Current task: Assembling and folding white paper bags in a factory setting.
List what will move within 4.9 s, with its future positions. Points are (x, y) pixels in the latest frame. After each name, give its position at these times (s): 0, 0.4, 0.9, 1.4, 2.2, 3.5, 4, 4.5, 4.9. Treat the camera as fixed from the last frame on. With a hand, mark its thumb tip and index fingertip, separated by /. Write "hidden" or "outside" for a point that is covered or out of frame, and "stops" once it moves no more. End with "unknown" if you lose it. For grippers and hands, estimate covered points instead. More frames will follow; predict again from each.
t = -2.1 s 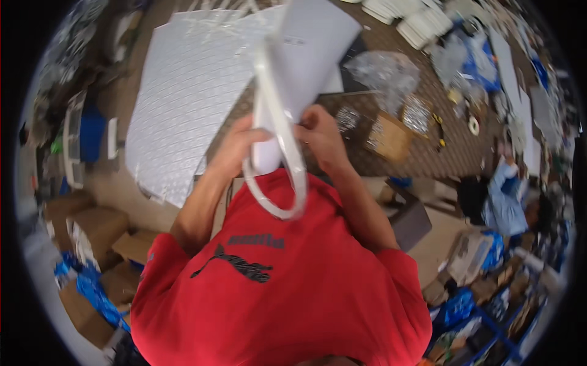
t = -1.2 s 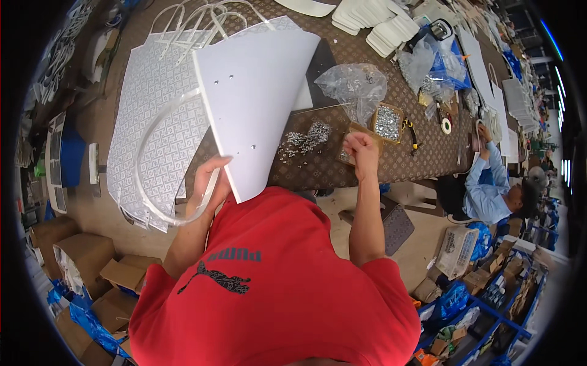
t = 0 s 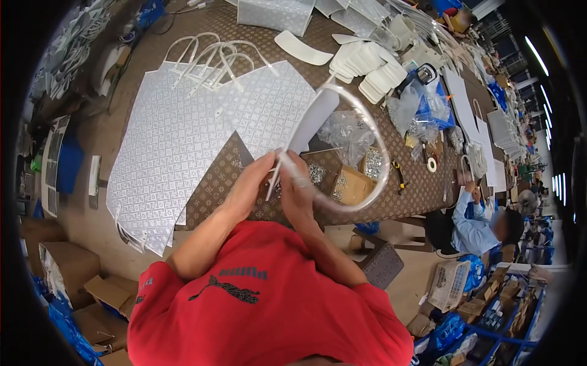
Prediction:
white patterned bag panel with handles: (283, 114) (287, 125) (290, 127) (247, 121) (254, 157) (266, 161) (270, 161) (274, 161) (240, 132)
small silver rivet cap: hidden hidden hidden hidden hidden (280, 191) (284, 194) (247, 176) (216, 161)
left hand: (270, 159)/(283, 155) (262, 165)/(276, 163) (258, 144)/(271, 137) (180, 158)/(177, 136) (204, 175)/(210, 165) (255, 190)/(263, 181) (261, 198)/(270, 190) (265, 203)/(274, 197) (159, 154)/(162, 140)
right hand: (279, 168)/(284, 158) (307, 162)/(298, 155) (286, 174)/(278, 167) (305, 200)/(311, 196) (347, 184)/(345, 183) (284, 198)/(284, 192) (287, 202)/(288, 197) (290, 203)/(293, 194) (340, 180)/(341, 177)

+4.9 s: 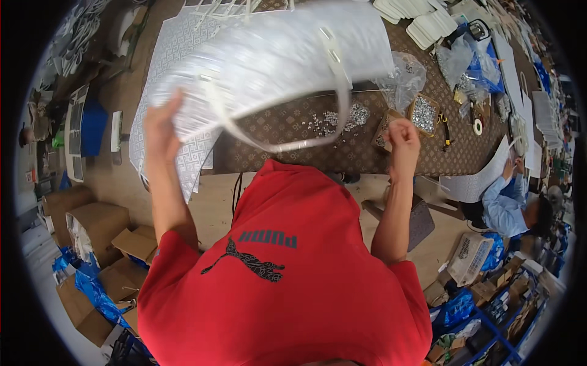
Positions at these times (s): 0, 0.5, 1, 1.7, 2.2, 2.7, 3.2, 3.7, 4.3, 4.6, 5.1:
white patterned bag panel with handles: (275, 64) (245, 58) (279, 81) (306, 79) (307, 78) (297, 77) (310, 83) (297, 95) (338, 67) (298, 95) (199, 71)
small silver rivet cap: (246, 96) (202, 78) (265, 85) (316, 98) (331, 106) (309, 104) (304, 121) (336, 111) hidden hidden hidden
left hand: (177, 94)/(181, 79) (181, 101)/(185, 83) (237, 102)/(239, 84) (280, 113)/(282, 86) (295, 123)/(293, 90) (269, 119)/(276, 89) (272, 135)/(274, 107) (266, 152)/(269, 135) (205, 66)/(214, 62) (138, 50)/(133, 49) (132, 149)/(127, 147)
right hand: (388, 126)/(389, 123) (340, 135)/(344, 132) (415, 116)/(414, 111) (323, 127)/(330, 122) (327, 125)/(344, 119) (317, 131)/(331, 123) (314, 138)/(314, 126) (351, 133)/(354, 109) (530, 108)/(522, 89) (467, 27)/(458, 24) (405, 75)/(399, 77)

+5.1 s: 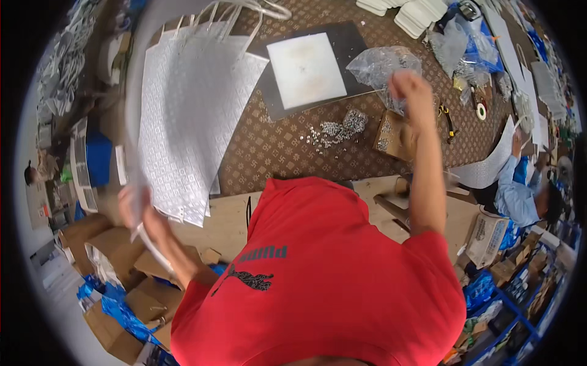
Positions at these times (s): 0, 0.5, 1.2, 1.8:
white patterned bag panel with handles: (188, 105) (236, 87) (258, 96) (276, 92)
left hand: (139, 193)/(135, 191) (234, 141)/(229, 138) (247, 140)/(248, 129) (266, 133)/(265, 122)
right hand: (398, 76)/(392, 79) (370, 137)/(370, 135) (377, 133)/(380, 131) (391, 133)/(393, 134)

